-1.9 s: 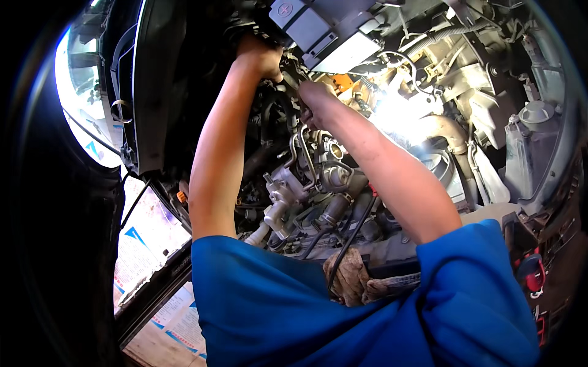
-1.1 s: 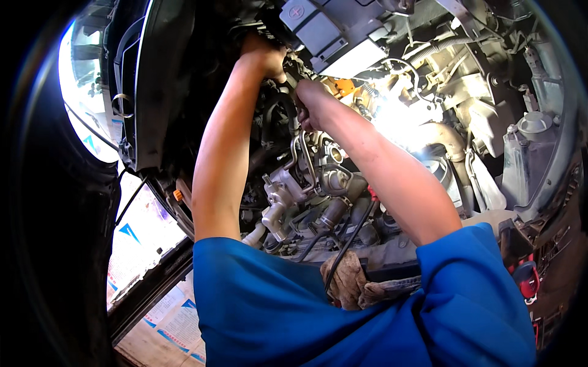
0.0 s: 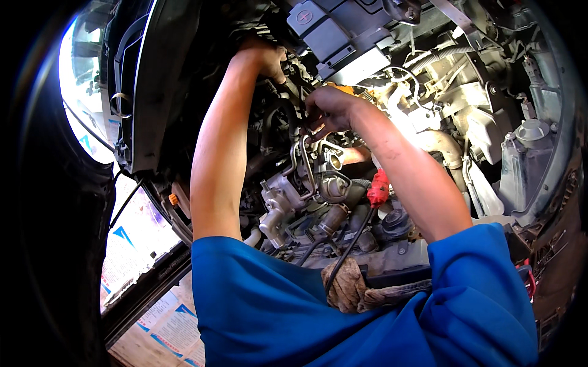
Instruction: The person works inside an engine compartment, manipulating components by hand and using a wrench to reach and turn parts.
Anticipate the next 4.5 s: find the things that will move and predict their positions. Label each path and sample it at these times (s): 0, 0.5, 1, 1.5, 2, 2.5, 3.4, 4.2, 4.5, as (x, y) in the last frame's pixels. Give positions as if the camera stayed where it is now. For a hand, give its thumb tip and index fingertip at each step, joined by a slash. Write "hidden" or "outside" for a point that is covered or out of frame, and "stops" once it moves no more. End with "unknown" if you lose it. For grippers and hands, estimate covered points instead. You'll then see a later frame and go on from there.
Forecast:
right hand: (306, 111)/(304, 111) (311, 115)/(309, 119) (316, 113)/(320, 113) (315, 110)/(312, 110) (311, 111)/(308, 111) (303, 105)/(309, 108) (304, 99)/(309, 97) (316, 106)/(311, 113) (310, 108)/(305, 114)

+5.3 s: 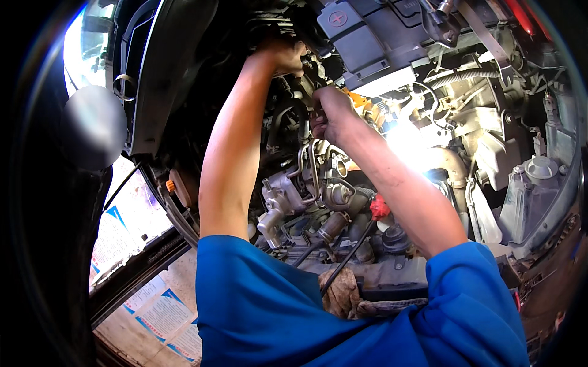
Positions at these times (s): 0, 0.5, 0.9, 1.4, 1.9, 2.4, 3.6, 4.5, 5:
left hand: (295, 73)/(301, 49) (295, 70)/(298, 44) (300, 73)/(295, 41) (296, 68)/(294, 45) (303, 74)/(293, 51) (290, 61)/(301, 46) (295, 66)/(298, 53) (292, 26)/(279, 22) (290, 42)/(272, 39)
right hand: (313, 102)/(320, 102) (315, 100)/(322, 100) (314, 98)/(322, 99) (313, 99)/(319, 98) (327, 97)/(330, 106) (333, 99)/(324, 109) (326, 102)/(322, 109) (319, 106)/(327, 108) (318, 105)/(324, 105)

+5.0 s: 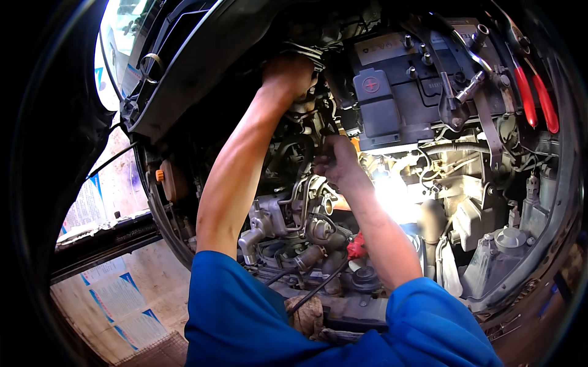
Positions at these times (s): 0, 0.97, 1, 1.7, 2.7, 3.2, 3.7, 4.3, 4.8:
black-handled pliers: (325, 121) (340, 145) (336, 147) (332, 140) (326, 135) (327, 128) (328, 127) (327, 129) hidden
left hand: (317, 79)/(301, 70) (320, 107)/(321, 99) (317, 106)/(318, 100) (320, 76)/(297, 56) (303, 60)/(290, 54) (306, 59)/(291, 52) (309, 59)/(295, 51) (314, 68)/(296, 53) (332, 115)/(327, 100)
right hand: (325, 144)/(330, 146) (336, 171)/(338, 148) (336, 172)/(337, 149) (331, 168)/(328, 161) (330, 161)/(327, 155) (330, 157)/(334, 160) (329, 149)/(325, 154) (329, 151)/(334, 155) (335, 143)/(324, 149)

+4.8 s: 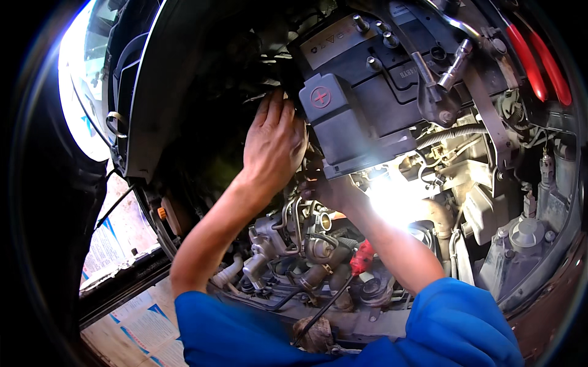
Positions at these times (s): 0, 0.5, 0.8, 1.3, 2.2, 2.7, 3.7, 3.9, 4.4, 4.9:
left hand: (303, 130)/(294, 114) (316, 114)/(316, 101) (290, 115)/(293, 96) (285, 122)/(284, 98) (286, 123)/(285, 102) (282, 120)/(279, 109) (284, 120)/(283, 105) (286, 118)/(281, 102) (284, 112)/(285, 97) (285, 114)/(282, 102)
right hand: (318, 154)/(308, 162) (313, 155)/(303, 162) (309, 159)/(305, 162) (318, 173)/(311, 167) (317, 149)/(305, 154) (322, 157)/(316, 155) (299, 170)/(297, 161) (313, 168)/(310, 163) (310, 164)/(310, 162) (307, 162)/(306, 161)

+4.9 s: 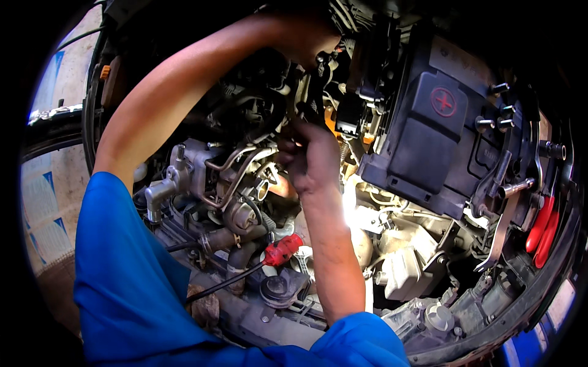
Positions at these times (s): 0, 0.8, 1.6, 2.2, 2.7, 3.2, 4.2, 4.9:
left hand: (320, 60)/(325, 48) (313, 57)/(323, 42) (310, 62)/(323, 46) (308, 64)/(326, 44) (308, 64)/(324, 50) (315, 67)/(330, 52) (324, 52)/(335, 33) (314, 53)/(322, 42)
right hand: (296, 122)/(295, 120) (302, 119)/(300, 122) (306, 125)/(297, 121) (308, 139)/(296, 128) (304, 147)/(299, 135) (298, 134)/(294, 122) (301, 134)/(301, 133) (308, 138)/(310, 138)

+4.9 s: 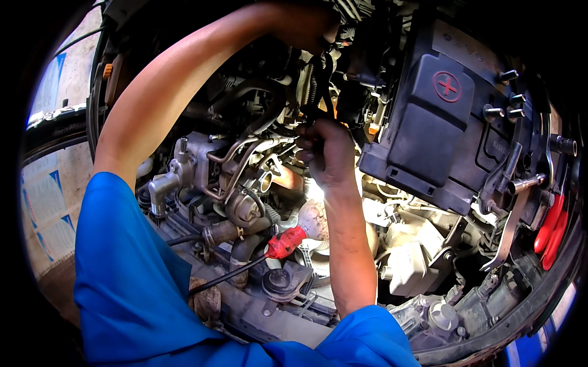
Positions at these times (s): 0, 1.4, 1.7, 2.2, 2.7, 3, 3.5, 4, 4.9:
black-handled pliers: (322, 87) (322, 89) (319, 89) (323, 90) (329, 117) (327, 113) (315, 99) (314, 95) (317, 88)
left hand: (314, 44)/(322, 33) (317, 44)/(316, 31) (316, 53)/(322, 45) (319, 49)/(322, 32) (313, 42)/(319, 32) (323, 47)/(320, 39) (317, 49)/(322, 43) (317, 49)/(331, 41) (313, 53)/(329, 40)
right hand: (311, 130)/(313, 129) (310, 131)/(315, 130) (315, 132)/(307, 126) (310, 133)/(311, 128) (326, 138)/(323, 136) (306, 152)/(316, 133) (303, 135)/(298, 120) (306, 142)/(304, 137) (306, 138)/(304, 138)

